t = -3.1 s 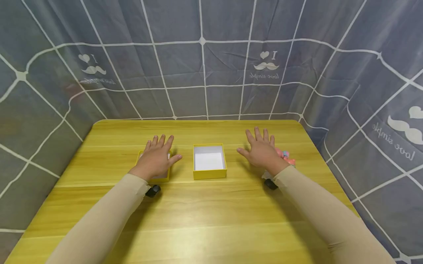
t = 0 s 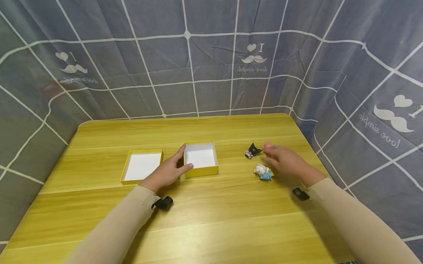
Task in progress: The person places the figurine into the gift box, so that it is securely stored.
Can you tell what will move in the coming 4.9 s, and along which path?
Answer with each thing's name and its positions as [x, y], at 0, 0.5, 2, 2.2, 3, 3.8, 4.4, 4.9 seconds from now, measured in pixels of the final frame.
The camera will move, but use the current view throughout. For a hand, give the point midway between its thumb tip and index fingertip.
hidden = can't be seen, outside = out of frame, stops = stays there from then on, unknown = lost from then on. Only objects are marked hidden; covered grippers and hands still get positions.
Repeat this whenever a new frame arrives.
white, yellow and blue figurine: [264, 172] [264, 172] [253, 161] [250, 159] [241, 146] [222, 145] [204, 148] [198, 153]
right hand: [262, 155] [257, 170] [246, 166] [244, 162] [229, 144] [214, 142] [198, 145] [191, 151]

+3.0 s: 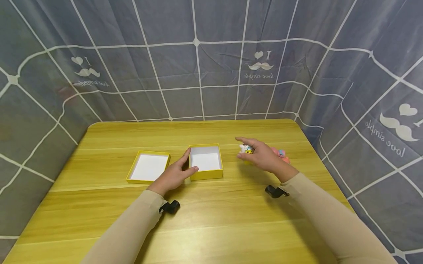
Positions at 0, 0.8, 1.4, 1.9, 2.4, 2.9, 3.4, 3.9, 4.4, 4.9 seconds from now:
white, yellow and blue figurine: [247, 150] [227, 148] [209, 151] [203, 156] [198, 161] stops
right hand: [234, 148] [219, 145] [204, 148] [197, 153] [192, 160] stops

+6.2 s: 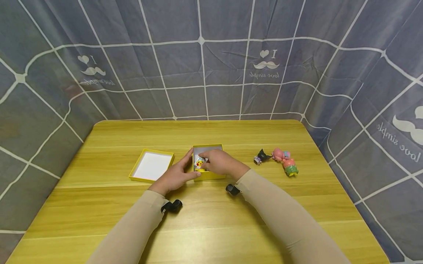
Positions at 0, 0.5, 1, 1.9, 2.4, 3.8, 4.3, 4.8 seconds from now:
right hand: [197, 161] [197, 160] [197, 161] [201, 156] [217, 144] [267, 145] [273, 153] [273, 154]

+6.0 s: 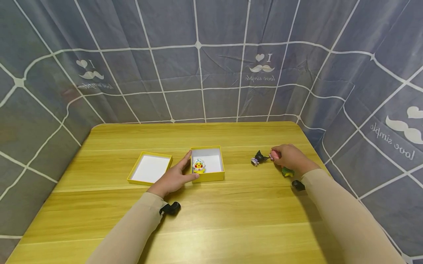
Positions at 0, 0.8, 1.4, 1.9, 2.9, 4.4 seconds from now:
pink hooded figurine with white face: [276, 155] [276, 144] [263, 141] [253, 138] [228, 142] [212, 156]
right hand: [271, 156] [270, 143] [258, 139] [247, 134] [224, 141] [207, 154]

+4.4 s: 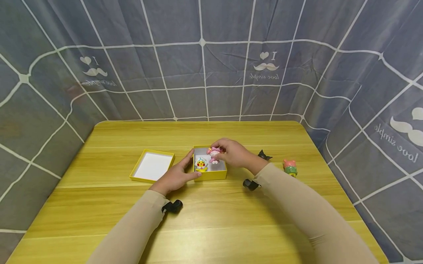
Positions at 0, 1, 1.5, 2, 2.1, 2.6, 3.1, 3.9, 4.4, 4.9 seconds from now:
pink hooded figurine with white face: [215, 155] [214, 160] [214, 162] stops
right hand: [210, 153] [209, 159] [209, 162] stops

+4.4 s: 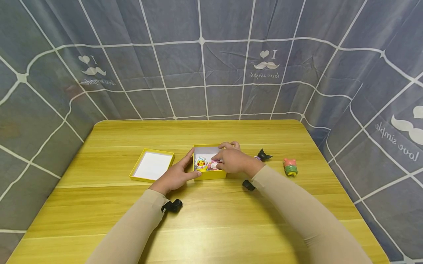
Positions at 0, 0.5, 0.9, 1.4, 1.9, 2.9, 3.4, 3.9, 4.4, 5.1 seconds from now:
right hand: [211, 164] [211, 163] [211, 163] [211, 163] [211, 162] [264, 144] [277, 152] [282, 157] [285, 163] [285, 165]

